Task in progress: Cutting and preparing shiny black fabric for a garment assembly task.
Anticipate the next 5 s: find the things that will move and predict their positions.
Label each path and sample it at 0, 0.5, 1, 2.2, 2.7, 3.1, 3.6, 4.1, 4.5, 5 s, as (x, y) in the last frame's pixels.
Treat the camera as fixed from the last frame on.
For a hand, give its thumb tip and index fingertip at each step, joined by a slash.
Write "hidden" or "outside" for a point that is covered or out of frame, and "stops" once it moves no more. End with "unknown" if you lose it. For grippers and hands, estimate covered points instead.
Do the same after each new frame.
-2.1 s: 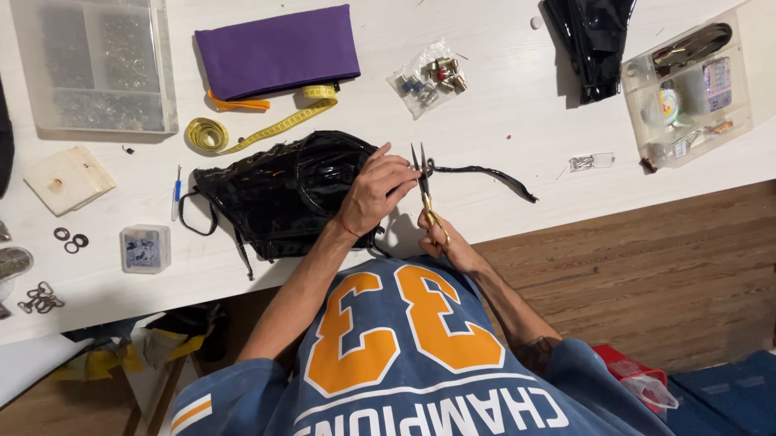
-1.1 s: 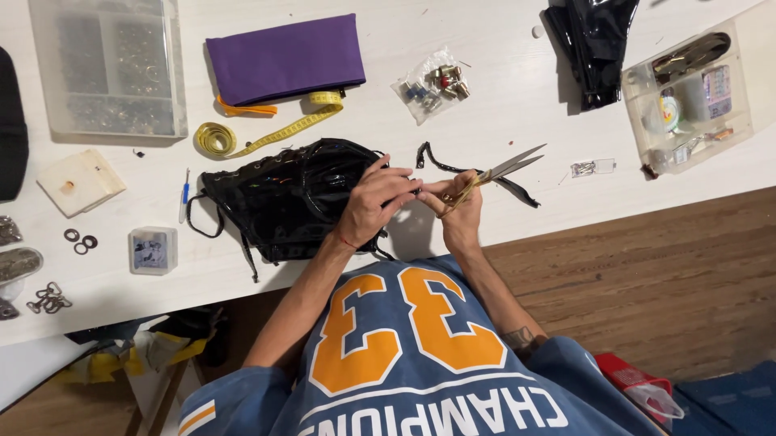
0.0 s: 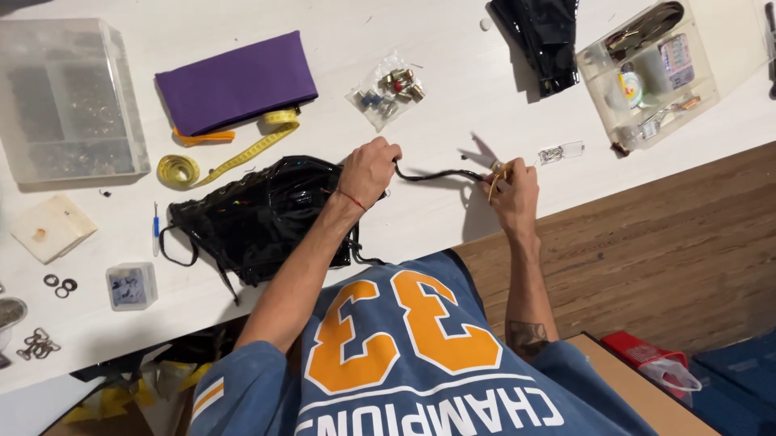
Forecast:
gold-handled scissors: (496, 168) (556, 147) (522, 132) (482, 145) (495, 163) (537, 154) (505, 165) (511, 185) (437, 191) (436, 214)
shiny black corset: (261, 220) (261, 220) (283, 220) (257, 234) (234, 255) (201, 254) (243, 245) (218, 251) stops
thin black strap: (446, 173) (517, 102) (498, 101) stops
thin black strap: (367, 259) (367, 259) (367, 259) (416, 219) (461, 208) (433, 167) (435, 185) (419, 193) (422, 194) (428, 199)
left hand: (394, 165)/(399, 157) (448, 156)/(453, 138) (358, 229)/(346, 213) (94, 266)/(82, 247) (57, 286)/(49, 284) (121, 327)/(128, 328) (331, 269)/(319, 259) (351, 180)/(357, 174) (362, 195)/(360, 194) (372, 216)/(369, 198)
right hand: (479, 185)/(499, 173) (522, 149)/(542, 149) (478, 153)/(493, 150) (421, 186)/(445, 165) (483, 183)/(468, 180) (500, 164)/(505, 175) (459, 183)/(474, 187) (469, 203)/(489, 203) (397, 220)/(418, 180) (397, 204)/(418, 198)

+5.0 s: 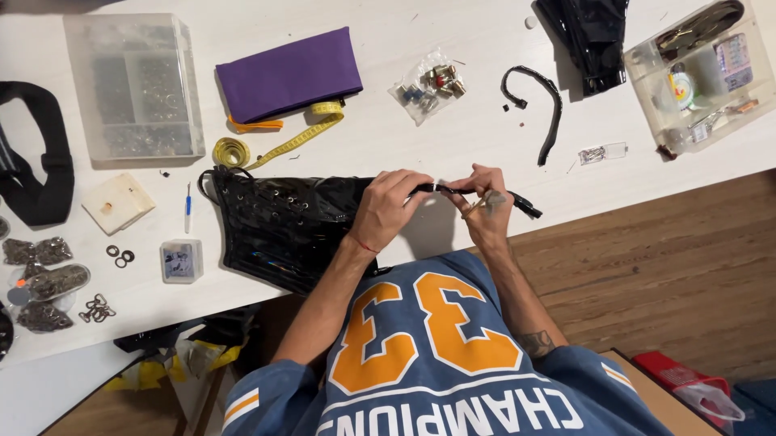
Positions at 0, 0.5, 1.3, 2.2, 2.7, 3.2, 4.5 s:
gold-handled scissors: (487, 200) (510, 181) (448, 213) (450, 203) (453, 202) (458, 215) (497, 178)
shiny black corset: (291, 228) (287, 216) (298, 215) (288, 207) (288, 209) (289, 211) (292, 204)
thin black strap: (473, 191) (479, 180) (514, 164) (507, 156) (508, 160) (505, 163) (497, 155)
left hand: (429, 197)/(426, 180) (443, 181)/(435, 175) (461, 160)/(461, 162) (460, 161)/(446, 160) (458, 169)/(445, 166) (463, 160)/(449, 157) (429, 158)/(423, 153)
right hand: (449, 190)/(471, 184) (460, 187)/(486, 183) (436, 232)/(444, 240) (443, 219)/(448, 230) (445, 222)/(452, 232) (453, 239)/(463, 242) (439, 183)/(446, 173)

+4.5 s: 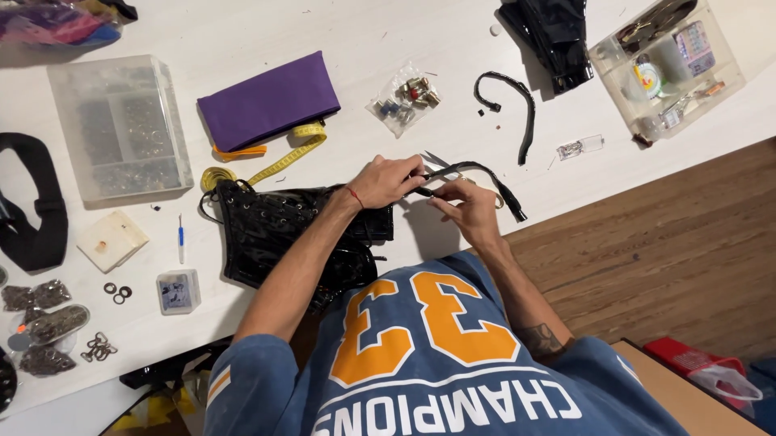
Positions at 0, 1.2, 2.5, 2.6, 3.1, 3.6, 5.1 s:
shiny black corset: (293, 240) (314, 249) (406, 192) stops
thin black strap: (525, 92) (525, 92) (578, 80) (579, 80) (589, 83) (592, 88) (591, 137)
thin black strap: (485, 171) (478, 170) (592, 109) (599, 103) (621, 91) (616, 92) (603, 137)
left hand: (421, 179)/(415, 174) (424, 164)/(419, 167) (511, 113)/(513, 109) (510, 109)/(514, 106) (504, 107)/(514, 102) (502, 103)/(503, 102) (486, 139)/(489, 138)
right hand: (433, 202)/(439, 191) (442, 188)/(440, 180) (553, 131)/(560, 126) (566, 123)/(572, 118) (612, 119)/(614, 108) (626, 186)/(630, 174) (595, 177)/(600, 166)

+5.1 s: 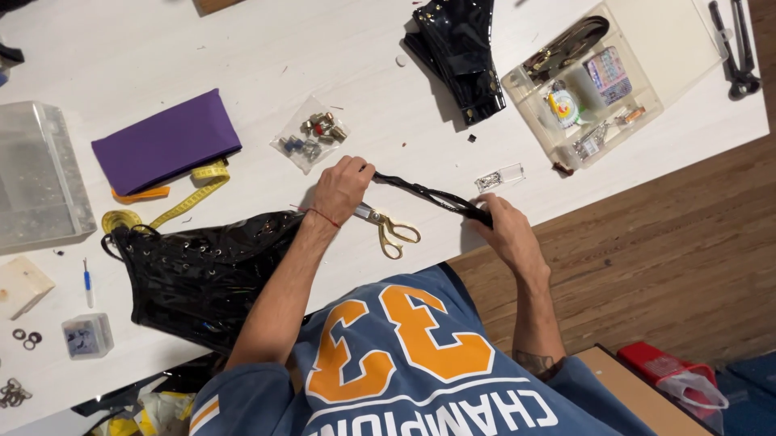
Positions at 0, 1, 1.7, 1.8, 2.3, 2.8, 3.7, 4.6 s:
gold-handled scissors: (381, 220) (381, 220) (381, 220) (381, 220) (402, 191) (407, 138) stops
shiny black corset: (204, 279) (204, 279) (204, 279) (204, 279) (204, 279) (184, 308) outside (166, 317)
thin black strap: (434, 194) (307, 36) (222, 22) (219, 18) (219, 18) hidden hidden hidden
thin black strap: (432, 200) (290, 62) (222, 32) (220, 28) (220, 28) hidden hidden hidden
left hand: (363, 178)/(366, 177) (232, 44)/(237, 36) (159, 77)/(147, 68) (142, 85)/(138, 80) (174, 284)/(162, 280) (233, 343)/(227, 318) (133, 345)/(140, 319) (181, 287)/(151, 273)
right hand: (471, 221)/(478, 209) (384, 68)/(381, 57) (330, 40)/(329, 18) (346, 54)/(347, 33) (397, 195)/(393, 170) (352, 223)/(334, 190) (336, 297)/(322, 264) (272, 272)/(272, 221)

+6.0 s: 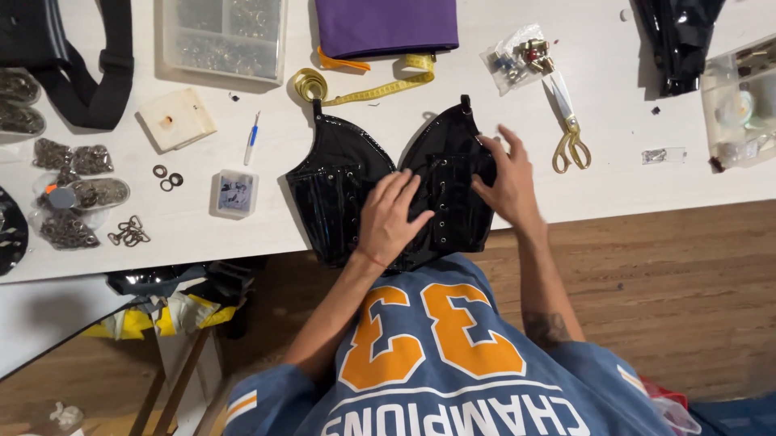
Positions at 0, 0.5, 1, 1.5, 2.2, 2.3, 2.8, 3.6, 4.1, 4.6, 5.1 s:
shiny black corset: (394, 194) (403, 200) (404, 198) (403, 199) (402, 199) (402, 198) (411, 216) (403, 207) (394, 211) stops
left hand: (427, 216)/(413, 179) (365, 194)/(348, 155) (350, 175)/(328, 134) (337, 177)/(321, 140) (354, 184)/(328, 147) (350, 184)/(323, 148) (358, 185)/(345, 171) (326, 130)/(315, 121) (320, 131)/(305, 114) (325, 125)/(316, 115) (322, 124)/(315, 116)
right hand: (474, 185)/(474, 146) (463, 168)/(475, 133) (452, 164)/(479, 106) (451, 169)/(474, 108) (451, 164)/(472, 124) (459, 164)/(480, 124) (484, 180)/(493, 160) (471, 114)/(478, 106) (462, 132)/(479, 109) (475, 120)/(484, 115) (478, 125)/(486, 115)

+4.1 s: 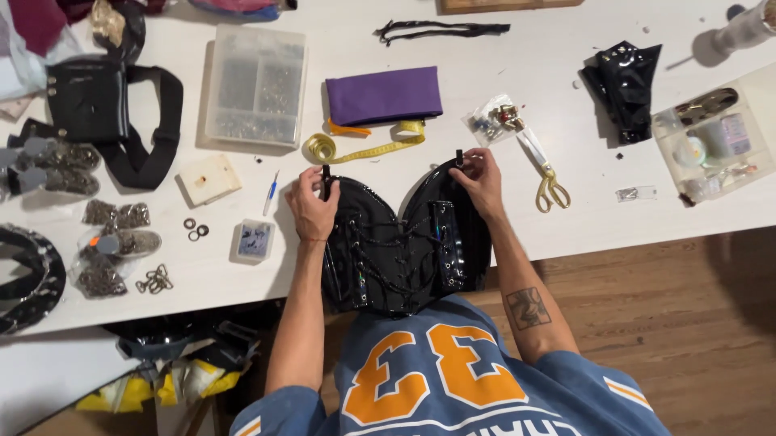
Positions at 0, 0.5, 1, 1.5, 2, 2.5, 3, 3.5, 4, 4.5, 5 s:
shiny black corset: (403, 245) (407, 240) (408, 246) (410, 250) (406, 254) (395, 257) (398, 257) (384, 273) (371, 261) (304, 281) (304, 281)
bundle of black fabric: (170, 333) (170, 333) (170, 333) (170, 333) (170, 333) (170, 333) (170, 333) (170, 333) (170, 333) (170, 333) (167, 302)
left hand: (334, 180)/(320, 167) (337, 175)/(329, 168) (335, 173)/(329, 168) (330, 180)/(325, 174) (337, 177)/(333, 170) (324, 247)/(292, 237) (329, 266)/(304, 257) (331, 270)/(306, 265) (289, 324)/(281, 320) (176, 366)/(183, 360) (161, 294)/(149, 298)
right hand: (453, 169)/(464, 150) (463, 158)/(469, 154) (465, 162)/(471, 154) (458, 163)/(462, 151) (465, 156)/(468, 143) (457, 154)/(462, 136) (460, 155)/(469, 135) (464, 224)/(485, 178) (465, 207)/(489, 169) (443, 216)/(453, 201) (381, 336)/(384, 329)

